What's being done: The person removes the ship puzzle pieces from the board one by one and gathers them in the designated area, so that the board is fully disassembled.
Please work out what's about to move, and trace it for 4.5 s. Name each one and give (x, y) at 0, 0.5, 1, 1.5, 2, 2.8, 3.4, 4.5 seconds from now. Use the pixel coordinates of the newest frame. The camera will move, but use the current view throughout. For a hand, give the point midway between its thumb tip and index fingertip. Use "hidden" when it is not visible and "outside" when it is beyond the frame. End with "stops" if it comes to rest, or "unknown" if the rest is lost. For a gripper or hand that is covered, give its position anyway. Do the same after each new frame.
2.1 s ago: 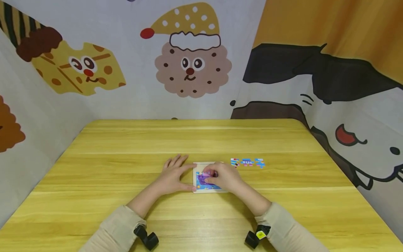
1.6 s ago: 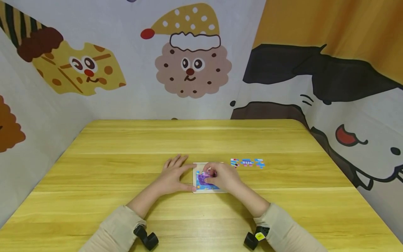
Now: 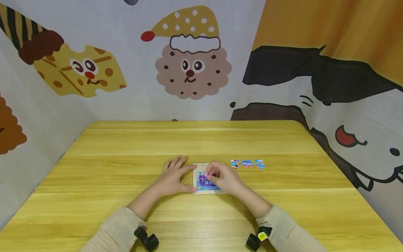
blue and purple ship bow puzzle piece: (203, 176) (206, 173) (214, 171) (228, 170) (233, 172) (237, 175) (237, 175) hidden
right hand: (208, 177) (212, 172) (220, 171) (234, 171) (238, 172) (242, 174) (242, 175) (224, 175)

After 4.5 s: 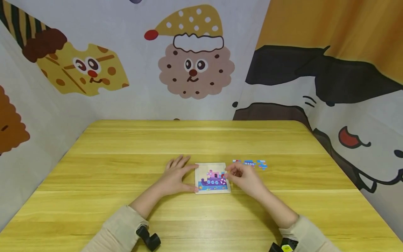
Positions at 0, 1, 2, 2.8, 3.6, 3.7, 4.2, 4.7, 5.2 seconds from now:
pink ship cabin puzzle piece: (212, 176) (213, 176) (213, 176) (212, 175) (212, 175) (213, 175) (213, 174) (220, 170) (234, 169)
right hand: (227, 175) (215, 180) (213, 179) (212, 178) (214, 178) (214, 178) (214, 176) (222, 171) (236, 170)

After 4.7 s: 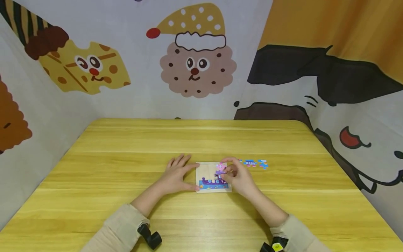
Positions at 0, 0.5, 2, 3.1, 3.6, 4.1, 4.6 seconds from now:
pink ship cabin puzzle piece: (221, 169) (235, 168) (253, 173) stops
right hand: (223, 170) (237, 169) (256, 174) (248, 172) (232, 178) (226, 180) (224, 179)

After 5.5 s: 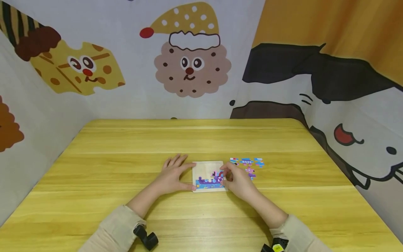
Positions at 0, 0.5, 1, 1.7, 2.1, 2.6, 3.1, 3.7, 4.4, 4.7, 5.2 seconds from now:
purple and red ship stern puzzle piece: (219, 174) (218, 174) (219, 174) (219, 174) (219, 172) (228, 169) (243, 169) (261, 167) (263, 172) stops
right hand: (222, 178) (222, 175) (222, 177) (220, 175) (222, 172) (231, 167) (247, 169) (265, 166) (267, 171) stops

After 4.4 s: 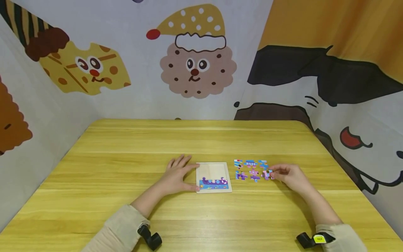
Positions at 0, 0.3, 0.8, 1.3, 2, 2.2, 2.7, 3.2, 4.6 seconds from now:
right hand: (271, 173) (270, 174) (271, 173) (261, 172) (236, 181) (230, 183) (218, 182) (210, 181) (206, 185)

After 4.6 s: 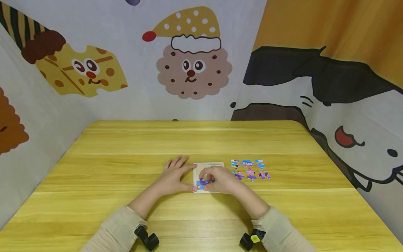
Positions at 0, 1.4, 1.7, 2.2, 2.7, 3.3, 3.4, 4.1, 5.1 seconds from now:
blue sea corner puzzle piece: (202, 184) (203, 184) (205, 183) (211, 177) (223, 176) (239, 181) (241, 182) (241, 189) (240, 188)
right hand: (202, 185) (205, 183) (207, 180) (213, 174) (225, 174) (241, 180) (242, 180) (242, 185) (239, 187)

